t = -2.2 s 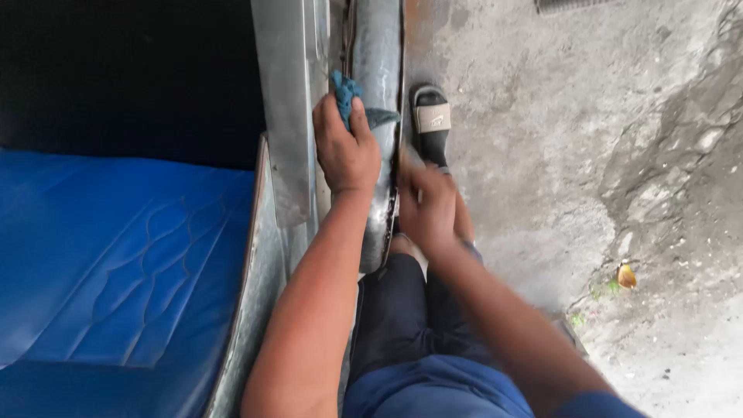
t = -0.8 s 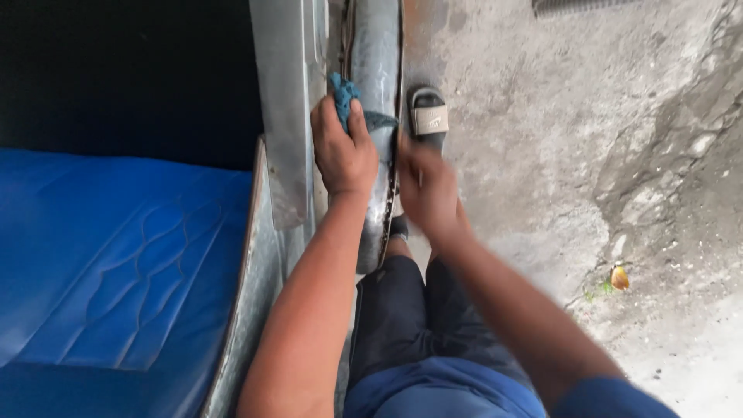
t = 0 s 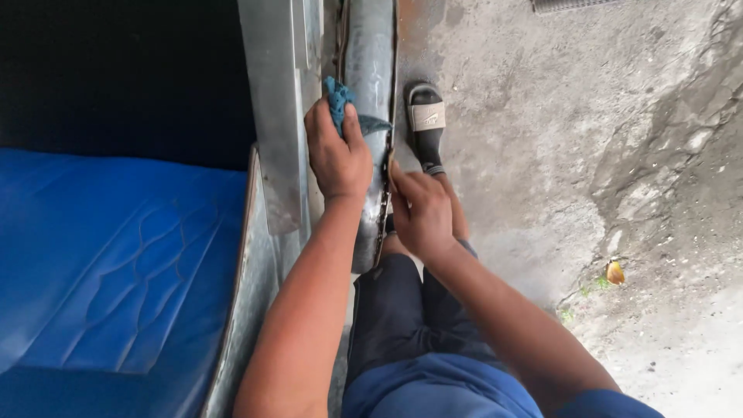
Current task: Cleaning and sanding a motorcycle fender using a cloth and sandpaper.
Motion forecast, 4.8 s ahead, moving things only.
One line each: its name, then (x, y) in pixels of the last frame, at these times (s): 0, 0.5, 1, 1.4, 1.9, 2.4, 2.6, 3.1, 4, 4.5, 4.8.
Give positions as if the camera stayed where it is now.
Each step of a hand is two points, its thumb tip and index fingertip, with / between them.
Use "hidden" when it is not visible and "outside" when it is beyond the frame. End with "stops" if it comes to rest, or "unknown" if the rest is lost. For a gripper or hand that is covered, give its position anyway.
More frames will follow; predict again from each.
teal blue cloth: (342, 104) (341, 103) (343, 104) (341, 104) (340, 104) (341, 104) (341, 104) (380, 149) (396, 22) (371, 172) (345, 107)
dark folded sandpaper: (395, 172) (395, 146) (398, 134) (400, 78) (398, 86) (399, 93) (398, 99) (422, 162) (484, 146) (422, 162) (389, 172)
left hand: (350, 106)/(333, 96) (349, 105)/(329, 94) (351, 107)/(331, 95) (350, 108)/(329, 93) (350, 109)/(327, 94) (351, 109)/(327, 94) (353, 110)/(329, 93) (397, 175)/(390, 134) (403, 41)/(406, 29) (381, 185)/(362, 152) (357, 112)/(333, 101)
right hand: (394, 186)/(391, 164) (398, 160)/(394, 144) (397, 154)/(392, 133) (403, 82)/(402, 87) (398, 99)/(400, 102) (401, 113)/(401, 115) (398, 115)/(396, 105) (432, 179)/(427, 159) (488, 159)/(486, 142) (426, 177)/(423, 157) (388, 195)/(382, 167)

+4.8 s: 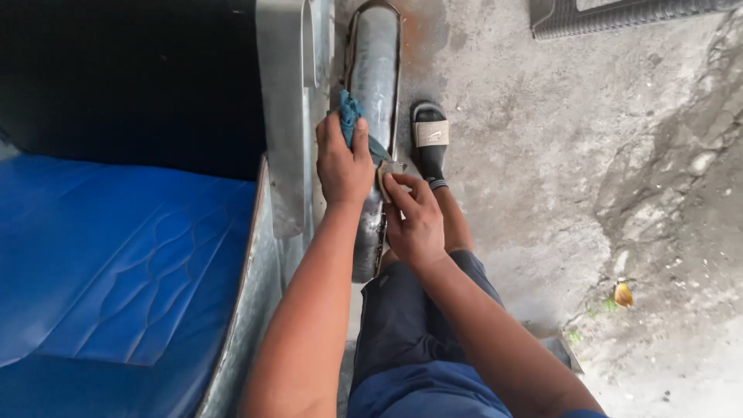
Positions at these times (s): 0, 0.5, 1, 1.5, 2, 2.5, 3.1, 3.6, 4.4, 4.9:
dark folded sandpaper: (391, 178) (391, 149) (391, 142) (390, 133) (390, 125) (389, 129) (388, 91) (391, 109) (395, 108) (390, 125)
left hand: (362, 121)/(341, 111) (347, 121)/(332, 117) (349, 119)/(334, 117) (350, 120)/(328, 115) (348, 117)/(324, 109) (350, 121)/(330, 114) (350, 119)/(334, 122) (351, 118)/(334, 120) stops
right hand: (389, 200)/(385, 173) (396, 166)/(392, 149) (391, 157)/(385, 140) (401, 155)/(389, 138) (404, 151)/(390, 132) (401, 150)/(391, 136) (396, 106)/(392, 91) (401, 137)/(392, 109) (401, 132)/(396, 112) (406, 147)/(392, 126)

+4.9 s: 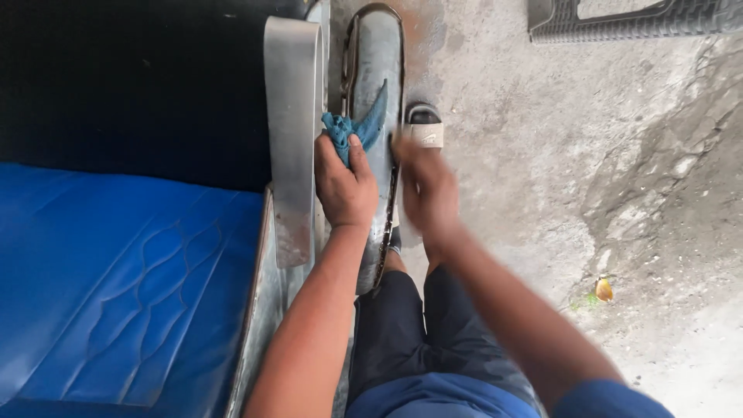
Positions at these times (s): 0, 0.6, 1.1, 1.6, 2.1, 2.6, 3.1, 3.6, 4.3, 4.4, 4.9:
teal blue cloth: (351, 129) (399, 199) (412, 34) (416, 66) (358, 86) (362, 90) (377, 86) stops
dark folded sandpaper: (396, 145) (469, 202) (497, 154) (469, 149) (407, 120) (409, 37) (411, 36) (412, 34) (412, 29) (411, 27) (411, 40)
left hand: (355, 137)/(339, 134) (419, 216)/(401, 180) (412, 45)/(407, 26) (416, 85)/(414, 56) (364, 97)/(340, 88) (371, 104)/(346, 88) (379, 103)/(356, 76) stops
right hand: (411, 168)/(398, 147) (475, 216)/(468, 196) (501, 166)/(497, 148) (472, 161)/(470, 146) (405, 126)/(404, 114) (402, 42)/(400, 45) (405, 40)/(402, 43) (406, 40)/(404, 43) (405, 33)/(402, 38) (405, 30)/(403, 31) (408, 54)/(405, 59)

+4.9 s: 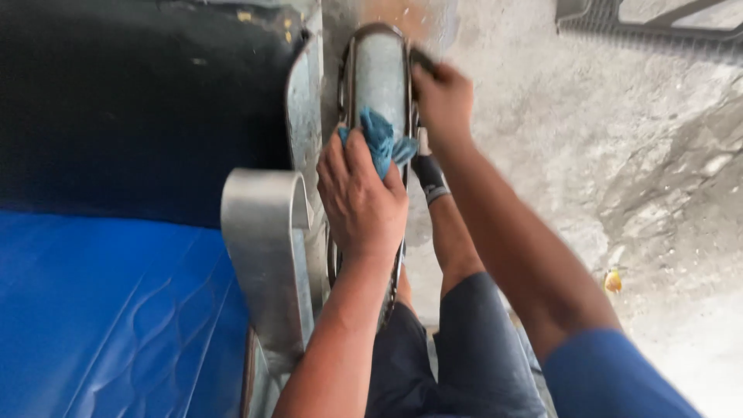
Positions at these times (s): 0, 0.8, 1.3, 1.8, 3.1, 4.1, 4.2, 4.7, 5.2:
teal blue cloth: (381, 140) (382, 142) (379, 143) (381, 140) (383, 141) (414, 153) (416, 172) (398, 24) (420, 139)
dark folded sandpaper: (420, 60) (422, 48) (417, 66) (420, 100) (424, 95) (451, 169) (471, 182) (491, 176) (491, 195)
left hand: (388, 161)/(358, 132) (390, 161)/(359, 132) (385, 160)/(355, 132) (388, 161)/(358, 131) (388, 157)/(361, 129) (420, 187)/(411, 135) (446, 208)/(432, 153) (421, 54)/(408, 42) (426, 173)/(423, 133)
right hand: (417, 77)/(414, 81) (414, 53)/(412, 55) (414, 78)/(414, 89) (417, 98)/(415, 101) (420, 105)/(419, 107) (454, 181)/(451, 166) (475, 192)/(471, 177) (501, 187)/(497, 172) (497, 204)/(493, 187)

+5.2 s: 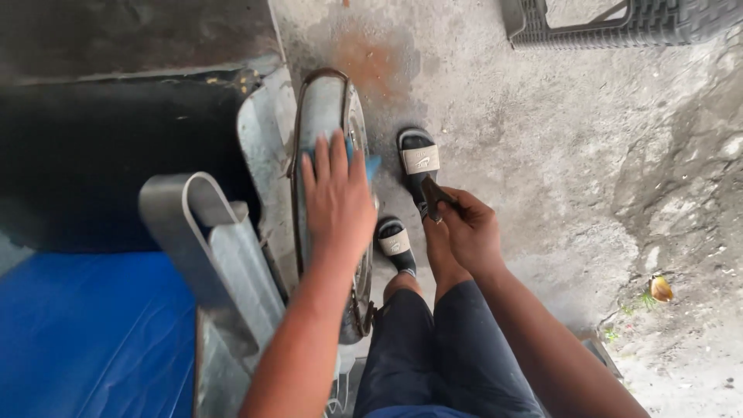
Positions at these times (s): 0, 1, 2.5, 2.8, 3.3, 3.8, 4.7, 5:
teal blue cloth: (353, 156) (295, 234) (293, 232) (294, 229) (292, 226) (338, 279) (353, 220) (360, 321)
dark folded sandpaper: (434, 197) (348, 191) (340, 179) (345, 187) (348, 201) (388, 292) (450, 280) (451, 381)
left hand: (363, 183)/(355, 150) (296, 244)/(282, 229) (294, 244)/(282, 229) (296, 244)/(280, 229) (295, 241)/(279, 224) (358, 296)/(340, 274) (359, 247)/(362, 214) (366, 339)/(365, 313)
right hand: (441, 205)/(436, 190) (352, 204)/(359, 208) (349, 199)/(348, 190) (358, 206)/(357, 202) (356, 216)/(363, 224) (385, 297)/(373, 285) (456, 290)/(451, 272) (462, 392)/(455, 372)

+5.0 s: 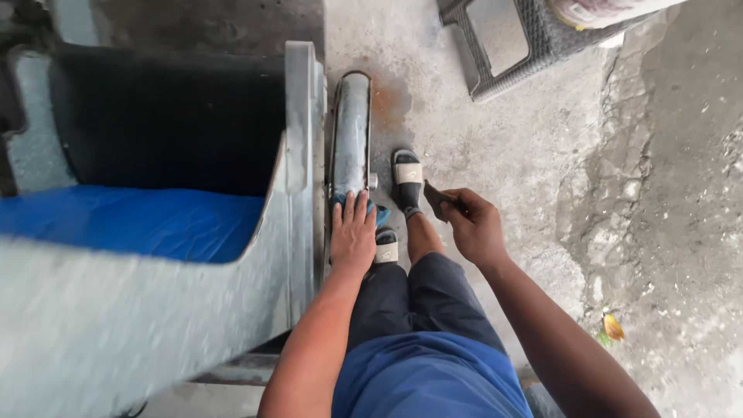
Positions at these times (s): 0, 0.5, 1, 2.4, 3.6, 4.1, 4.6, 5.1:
teal blue cloth: (368, 210) (413, 263) (706, 202) outside outside outside outside outside
dark folded sandpaper: (438, 200) (495, 264) outside hidden hidden hidden hidden hidden
left hand: (371, 225)/(372, 206) (415, 271)/(404, 257) (710, 204)/(706, 200) outside outside outside outside outside
right hand: (445, 204)/(440, 195) (513, 261)/(508, 258) outside outside outside outside outside outside

